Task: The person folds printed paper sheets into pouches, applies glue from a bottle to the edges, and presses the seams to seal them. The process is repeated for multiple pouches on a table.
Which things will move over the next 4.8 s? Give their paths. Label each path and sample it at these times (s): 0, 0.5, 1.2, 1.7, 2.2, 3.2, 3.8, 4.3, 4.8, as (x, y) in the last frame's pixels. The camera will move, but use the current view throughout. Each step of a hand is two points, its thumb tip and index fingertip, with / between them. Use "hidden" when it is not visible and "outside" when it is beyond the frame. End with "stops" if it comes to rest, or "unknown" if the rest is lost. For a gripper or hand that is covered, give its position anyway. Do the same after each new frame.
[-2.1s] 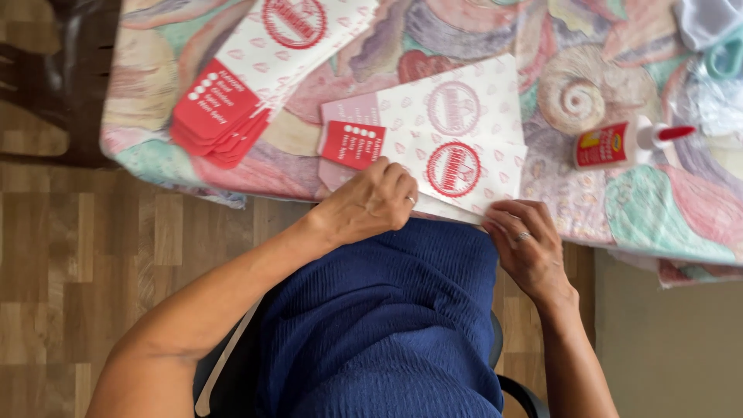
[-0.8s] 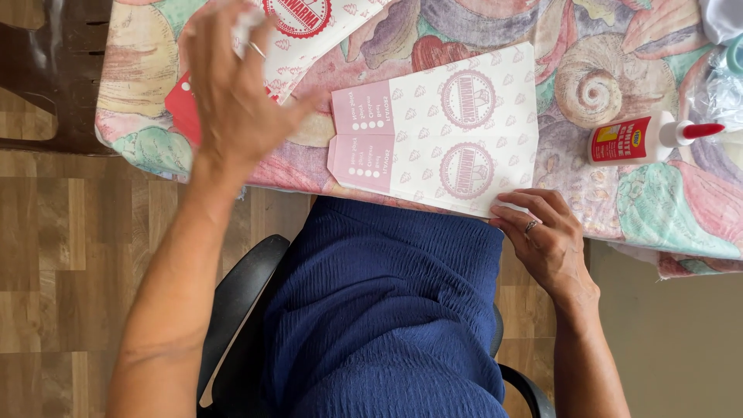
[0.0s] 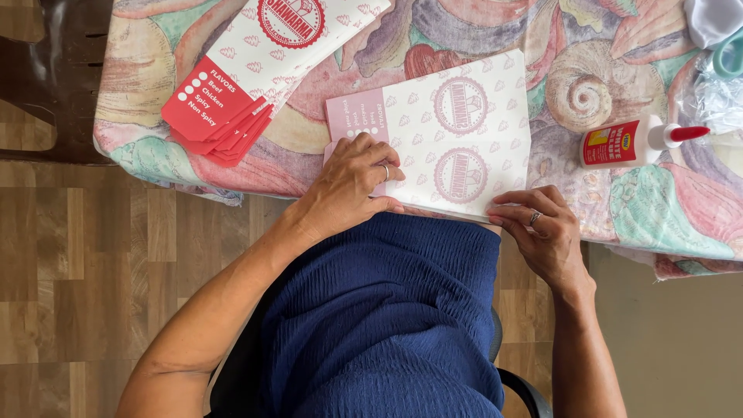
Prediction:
printed shawarma paper sheet: (435, 140) (437, 142) (434, 143) (432, 137) (426, 138) (420, 134) (411, 129) (409, 126) (406, 120)
left hand: (404, 210)/(397, 184) (408, 188)/(396, 185) (397, 187)/(396, 189) (361, 195)/(353, 183) (365, 197)/(358, 183) (356, 187)/(352, 188) (340, 194)/(339, 180) (343, 182)/(338, 182) (344, 177)/(334, 180)
right hand: (492, 217)/(490, 213) (485, 221)/(486, 212) (416, 208)/(419, 200) (413, 203)/(417, 199) (418, 195)/(418, 195) (397, 198)/(397, 197) (396, 198)/(398, 196) (398, 196)/(401, 195) (401, 189)/(406, 195)

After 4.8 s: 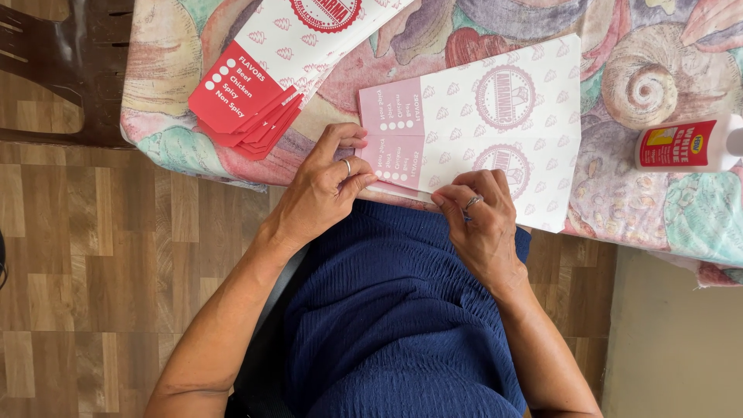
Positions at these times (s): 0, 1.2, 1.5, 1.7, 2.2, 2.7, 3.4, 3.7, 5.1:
left hand: (376, 175)/(365, 178) (390, 204)/(397, 190) (382, 213)/(403, 183) (390, 215)/(409, 185) (409, 230)/(438, 192) (405, 212)/(465, 191) (408, 198)/(494, 190) (409, 198)/(493, 192) (413, 197)/(495, 200)
right hand: (437, 189)/(442, 195) (438, 189)/(446, 187) (439, 188)/(445, 187) (441, 187)/(448, 187) (473, 196)/(477, 194) (491, 200)/(500, 202) (506, 206)/(514, 204) (533, 211)/(539, 212) (660, 142)/(722, 139)

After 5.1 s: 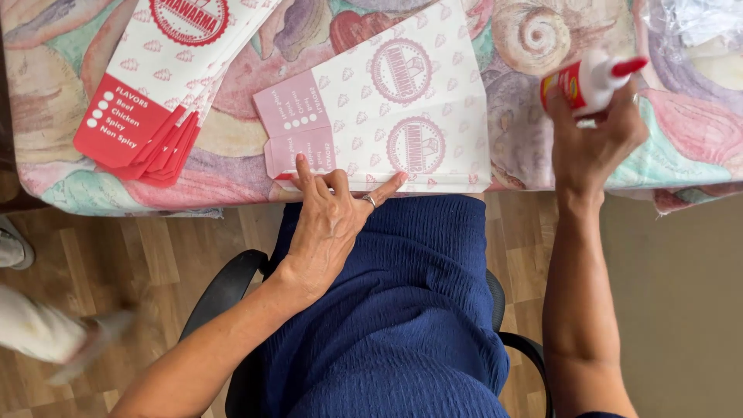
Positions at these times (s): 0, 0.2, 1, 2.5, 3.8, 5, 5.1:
printed shawarma paper sheet: (384, 114) (380, 115) (383, 114) (375, 114) stops
white glue bottle with red cap: (586, 85) (469, 184) (514, 189) (406, 191) (241, 181) (189, 159) (188, 160)
left hand: (333, 191)/(410, 176) (340, 195)/(409, 175) (341, 196)/(410, 174) (342, 215)/(342, 175) (264, 167)/(235, 156) (226, 156)/(140, 151) (247, 180)/(162, 190)
right hand: (551, 85)/(602, 68) (482, 180)/(473, 174) (473, 181)/(506, 195) (377, 193)/(399, 175) (370, 198)/(362, 185) (382, 186)/(369, 187) (380, 182)/(372, 187)

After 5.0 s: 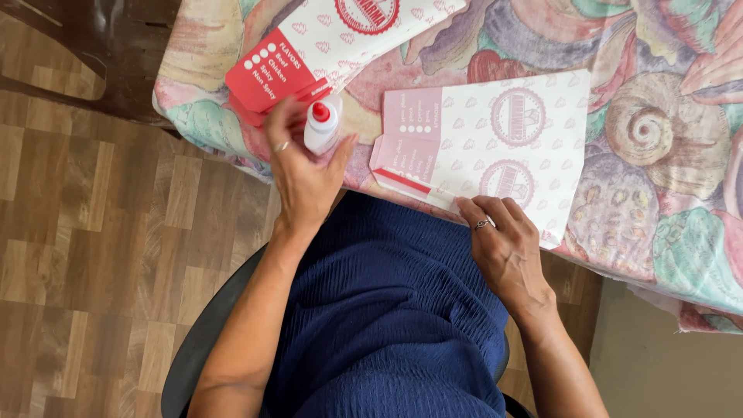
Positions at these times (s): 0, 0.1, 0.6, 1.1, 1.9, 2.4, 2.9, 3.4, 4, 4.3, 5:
printed shawarma paper sheet: (488, 149) (488, 146) (487, 146) (490, 135) (482, 143) (482, 168) stops
left hand: (353, 134)/(290, 104) (361, 162)/(294, 144) (434, 214)/(444, 204) (452, 210)/(451, 183) (449, 207)/(451, 176) (448, 207)/(449, 183) (424, 171)/(422, 170) (422, 168)/(414, 174) (426, 164)/(422, 169) (428, 168)/(427, 170) (434, 172)/(430, 178)
right hand: (474, 211)/(460, 207) (473, 207)/(462, 209) (468, 206)/(469, 213) (464, 190)/(465, 199) (511, 104)/(512, 109) (466, 191)/(466, 192) (464, 190)/(464, 192) (513, 218)/(511, 216) (526, 221)/(524, 218) (533, 230)/(530, 228) (536, 234)/(537, 230)

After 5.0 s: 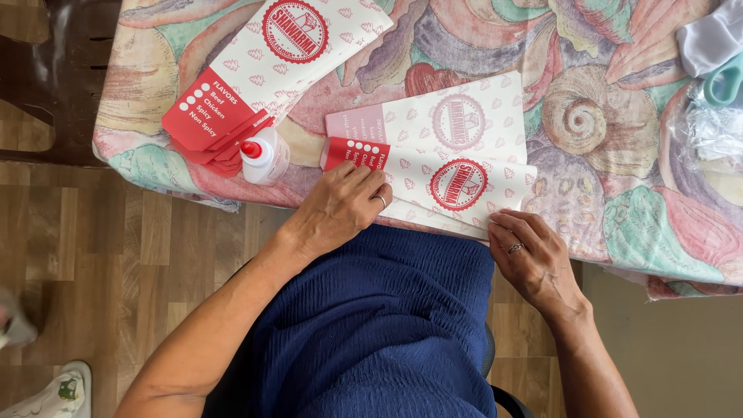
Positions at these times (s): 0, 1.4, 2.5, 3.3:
white glue bottle with red cap: (262, 157) (262, 157) (342, 112) (447, 134)
left hand: (382, 187)/(380, 192) (409, 222)/(430, 203) (399, 210)/(431, 194) (390, 209)/(433, 199)
right hand: (488, 233)/(487, 230) (395, 189)/(388, 167) (332, 136)/(329, 111) (430, 153)/(424, 124)

